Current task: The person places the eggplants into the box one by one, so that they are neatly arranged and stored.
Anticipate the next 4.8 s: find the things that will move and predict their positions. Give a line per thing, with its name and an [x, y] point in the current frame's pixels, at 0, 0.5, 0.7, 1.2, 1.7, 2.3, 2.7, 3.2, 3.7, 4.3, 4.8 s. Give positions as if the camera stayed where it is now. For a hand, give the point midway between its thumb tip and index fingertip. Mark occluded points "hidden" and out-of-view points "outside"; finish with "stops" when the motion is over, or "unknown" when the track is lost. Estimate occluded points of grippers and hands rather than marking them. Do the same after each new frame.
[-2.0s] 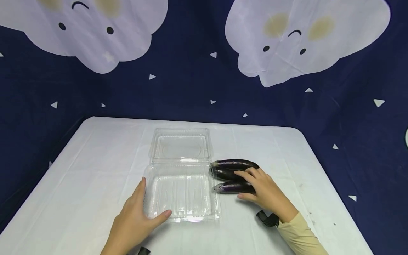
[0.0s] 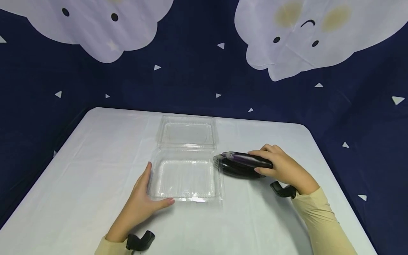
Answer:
long purple eggplant: [247, 160] [217, 149] [202, 151] [190, 158] stops
long purple eggplant: hidden hidden hidden hidden hidden hidden hidden [238, 155] [240, 155] [243, 146] [237, 142]
right hand: [252, 162] [222, 152] [207, 154] [191, 160] [191, 164] [193, 159] [225, 149] [239, 155] [241, 156] [246, 147] [240, 143]

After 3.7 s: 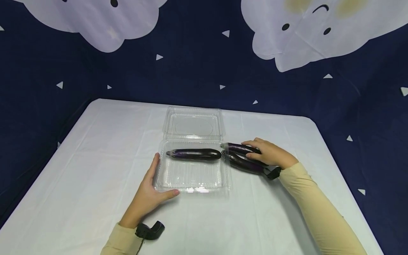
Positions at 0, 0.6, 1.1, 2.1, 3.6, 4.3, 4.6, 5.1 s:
long purple eggplant: [244, 149] [246, 140] [240, 136] [191, 159] [195, 163] stops
curved dark purple eggplant: [245, 164] [245, 164] [245, 164] [245, 164] [245, 164] [243, 162] [250, 158] [240, 148]
right hand: [245, 150] [250, 141] [244, 137] [192, 159] [228, 147] [235, 162] [244, 157] [233, 147]

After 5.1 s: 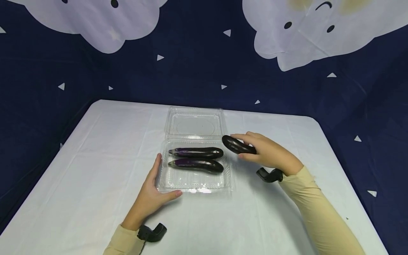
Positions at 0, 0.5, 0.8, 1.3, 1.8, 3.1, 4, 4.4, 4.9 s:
clear plastic clamshell box: [196, 162] [199, 161] [201, 160] [202, 159] [204, 158] hidden [203, 159] stops
curved dark purple eggplant: [243, 148] [217, 153] [209, 160] [201, 168] [200, 170] [200, 171] [204, 172] stops
right hand: [236, 147] [210, 153] [201, 161] [192, 170] [190, 174] [192, 174] [202, 163] [222, 154] [236, 136]

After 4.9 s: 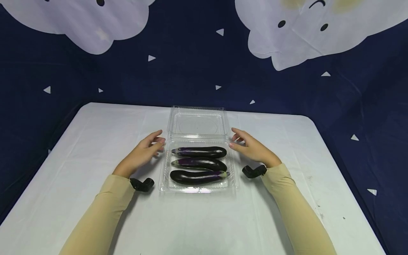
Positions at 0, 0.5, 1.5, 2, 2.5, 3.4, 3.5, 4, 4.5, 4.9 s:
left hand: [163, 136] [172, 131] [169, 125] [169, 126] [167, 130] [158, 146] [158, 149] [161, 165] [163, 172] [163, 179]
right hand: [231, 137] [228, 132] [230, 122] [233, 127] [236, 131] [244, 146] [244, 148] [243, 161] [240, 170] [239, 170]

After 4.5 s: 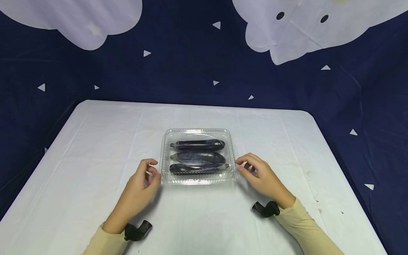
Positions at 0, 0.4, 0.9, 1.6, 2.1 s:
left hand: [160, 170] [160, 176] [162, 181] stops
right hand: [237, 167] [236, 167] [235, 167] [234, 175] [236, 182]

